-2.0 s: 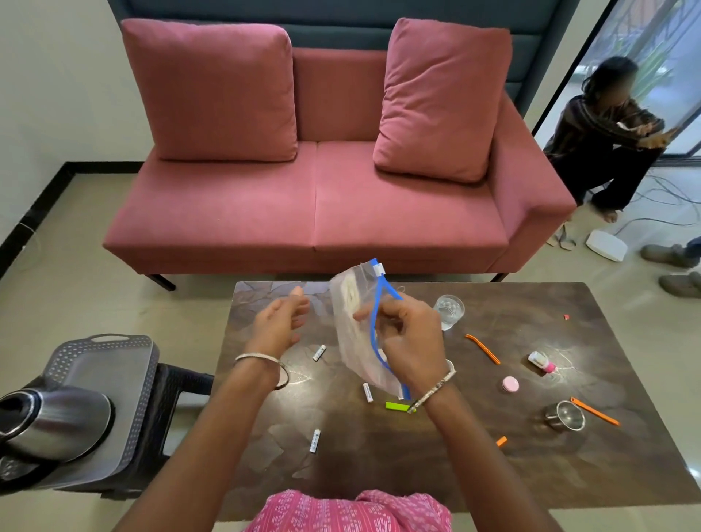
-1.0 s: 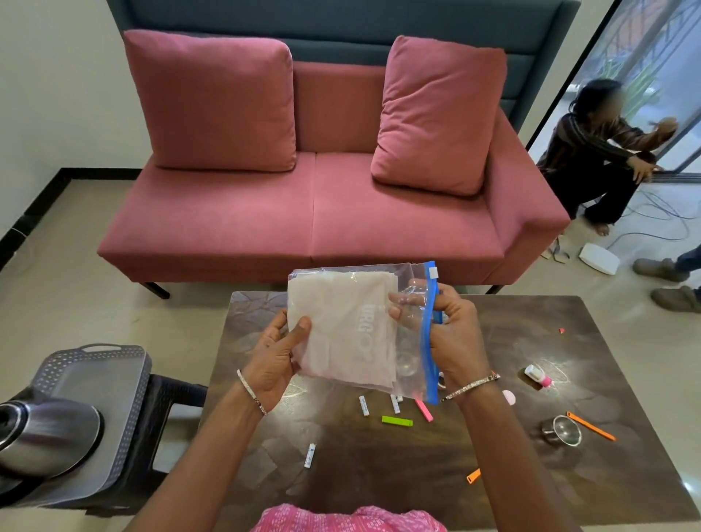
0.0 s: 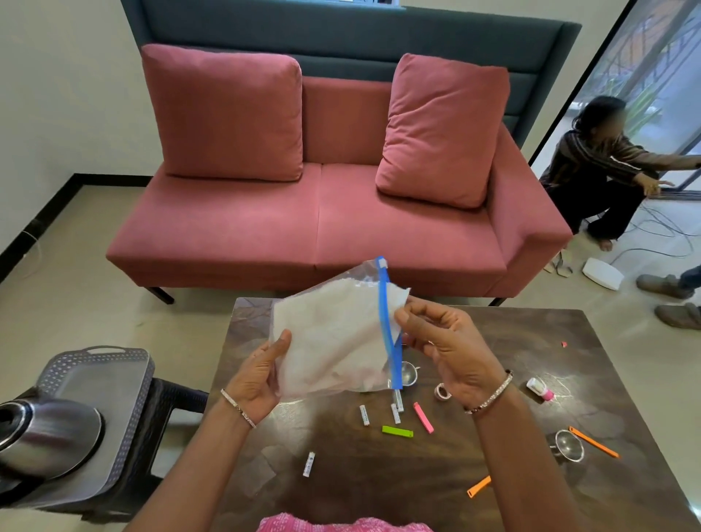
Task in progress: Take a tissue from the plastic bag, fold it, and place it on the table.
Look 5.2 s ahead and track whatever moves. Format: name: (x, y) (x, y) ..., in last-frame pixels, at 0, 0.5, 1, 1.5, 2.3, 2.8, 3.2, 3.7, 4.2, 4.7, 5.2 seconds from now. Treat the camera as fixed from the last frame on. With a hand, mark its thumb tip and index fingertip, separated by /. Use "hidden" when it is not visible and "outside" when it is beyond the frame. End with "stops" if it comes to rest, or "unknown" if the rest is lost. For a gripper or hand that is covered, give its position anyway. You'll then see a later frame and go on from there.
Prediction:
clear zip bag of tissues: (334, 332) (319, 343) (326, 349) (326, 391) (276, 446) stops
white tissue: (367, 324) (423, 317) (403, 307) (361, 334) (315, 364) (315, 356) (299, 352) (354, 320) (417, 334) (449, 341) (462, 337)
left hand: (294, 336)/(305, 335) (281, 347)/(291, 345) (283, 350)/(294, 343) (266, 376)/(259, 356) (248, 422)/(244, 426) (246, 390)/(245, 387) (278, 331)/(289, 305) (314, 303)/(321, 308) (393, 301)/(397, 300) (399, 323)/(391, 317) (405, 339)/(400, 325)
right hand: (398, 319)/(394, 318) (471, 289)/(482, 282) (375, 312)/(375, 328) (338, 360)/(353, 378) (326, 369)/(318, 362) (316, 347)/(315, 338) (301, 338)/(301, 335) (384, 296)/(385, 273) (459, 352)/(444, 322) (487, 320)/(489, 320) (506, 329)/(500, 310)

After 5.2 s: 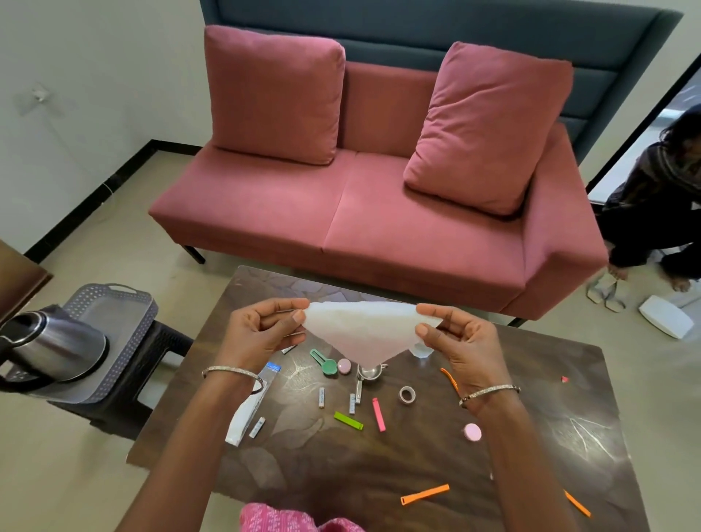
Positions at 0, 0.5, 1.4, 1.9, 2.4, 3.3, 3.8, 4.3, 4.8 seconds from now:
white tissue: (367, 330) (375, 346) (359, 335) (359, 320) (362, 326) (363, 330) (361, 327) (355, 325) (356, 322)
left hand: (303, 318)/(305, 305) (316, 329)/(313, 315) (315, 314)/(314, 314) (329, 307)/(328, 305) (335, 317)/(337, 316) (329, 315)/(327, 323) (334, 329)/(338, 317) (329, 326)/(333, 316) (321, 334)/(319, 321)
right hand: (417, 331)/(418, 312) (433, 337)/(434, 322) (404, 321)/(405, 321) (386, 320)/(386, 320) (388, 334)/(389, 331) (394, 335)/(390, 340) (383, 340)/(388, 331) (374, 338)/(379, 330) (391, 347)/(394, 338)

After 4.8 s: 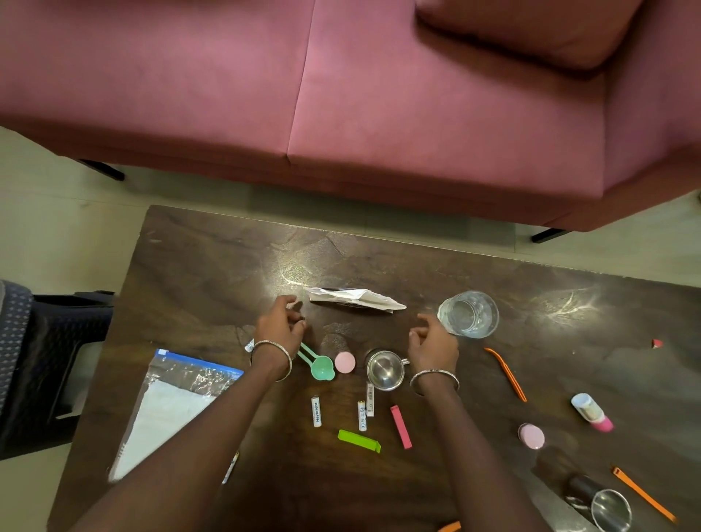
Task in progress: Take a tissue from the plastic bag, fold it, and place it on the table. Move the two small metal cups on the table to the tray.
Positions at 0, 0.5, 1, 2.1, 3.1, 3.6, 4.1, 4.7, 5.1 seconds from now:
small metal cup: (384, 370) (384, 370) (384, 370) (393, 369) (453, 421) (405, 491) outside outside outside
small metal cup: (602, 506) (602, 506) (602, 506) (602, 506) (590, 499) (548, 526) outside outside outside
left hand: (303, 323)/(297, 300) (260, 431)/(266, 425) (225, 520)/(233, 515) (391, 393)/(389, 354) (470, 447)/(456, 397) (429, 524)/(405, 464) outside outside outside
right hand: (416, 333)/(418, 316) (419, 425)/(411, 418) outside (510, 530)/(510, 521) (561, 510)/(590, 472) (550, 519)/(560, 504) outside outside outside

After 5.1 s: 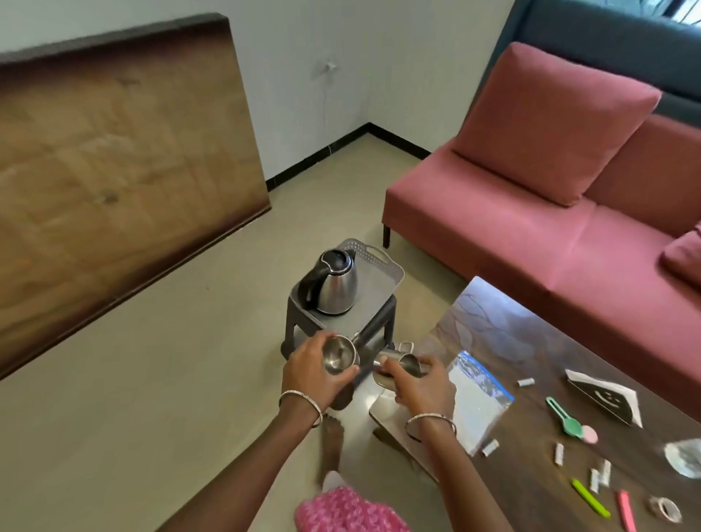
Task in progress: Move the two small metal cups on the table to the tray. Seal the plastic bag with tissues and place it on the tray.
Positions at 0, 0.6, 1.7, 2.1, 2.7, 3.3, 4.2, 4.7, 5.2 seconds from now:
small metal cup: (338, 354) (339, 237) (351, 251) stops
small metal cup: (398, 367) (383, 254) (368, 256) (367, 261) stops
left hand: (358, 369)/(337, 335) (353, 244)/(336, 226) (357, 255)/(346, 240) (358, 258)/(348, 244) (352, 261)/(348, 244) (345, 230)/(346, 232) (434, 362)/(434, 365) (455, 370)/(458, 373) (460, 356)/(454, 355)
right hand: (382, 356)/(407, 359) (374, 246)/(391, 253) (354, 256)/(370, 258) (354, 262)/(373, 261) (355, 269)/(370, 260) (376, 270)/(379, 270) (503, 453)/(500, 448) (527, 454)/(522, 449) (509, 396)/(513, 401)

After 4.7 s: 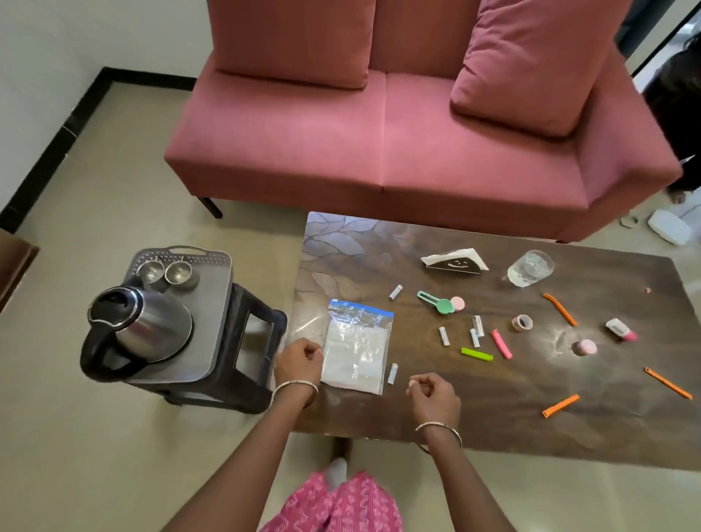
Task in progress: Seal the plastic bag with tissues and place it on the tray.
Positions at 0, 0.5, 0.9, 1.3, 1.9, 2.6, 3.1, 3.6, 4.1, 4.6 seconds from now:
clear zip bag of tissues: (356, 347) (356, 348) (351, 342) (357, 297) (404, 345) (511, 422) (482, 411) (372, 516) (196, 523) (57, 452)
left hand: (318, 352)/(322, 353) (330, 312)/(326, 312) (334, 297)/(332, 306) (334, 282)/(334, 284) (383, 306)/(383, 309) (442, 391)/(451, 397) (409, 411)/(420, 415) (244, 525)/(255, 519) outside outside
right hand: (414, 386)/(408, 384) (387, 321)/(392, 321) (378, 317)/(383, 317) (380, 282)/(388, 260) (385, 312)/(385, 307) (537, 379)/(563, 382) (554, 369)/(558, 364) (430, 445)/(426, 454) (221, 438)/(232, 415) (88, 438)/(80, 391)

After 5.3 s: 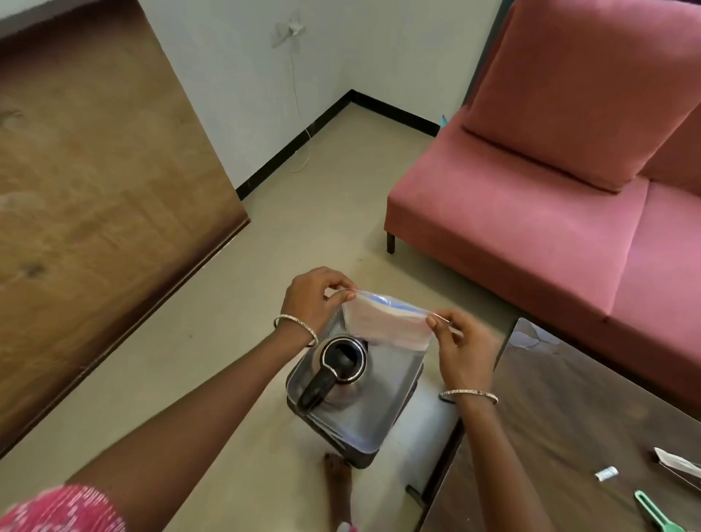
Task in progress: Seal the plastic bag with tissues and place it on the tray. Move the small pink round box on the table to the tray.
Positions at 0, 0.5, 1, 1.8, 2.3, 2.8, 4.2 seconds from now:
clear zip bag of tissues: (387, 322) (372, 310) (362, 321) (363, 324) stops
left hand: (352, 294)/(354, 291) (343, 284)/(350, 282) (336, 294)/(345, 294) (323, 301)/(331, 289) (326, 324)/(335, 317) (363, 435)/(373, 435) outside
right hand: (431, 318)/(430, 316) (407, 309)/(405, 308) (394, 325)/(392, 324) (389, 333)/(392, 326) (403, 345)/(407, 333) (453, 470)/(445, 459) outside

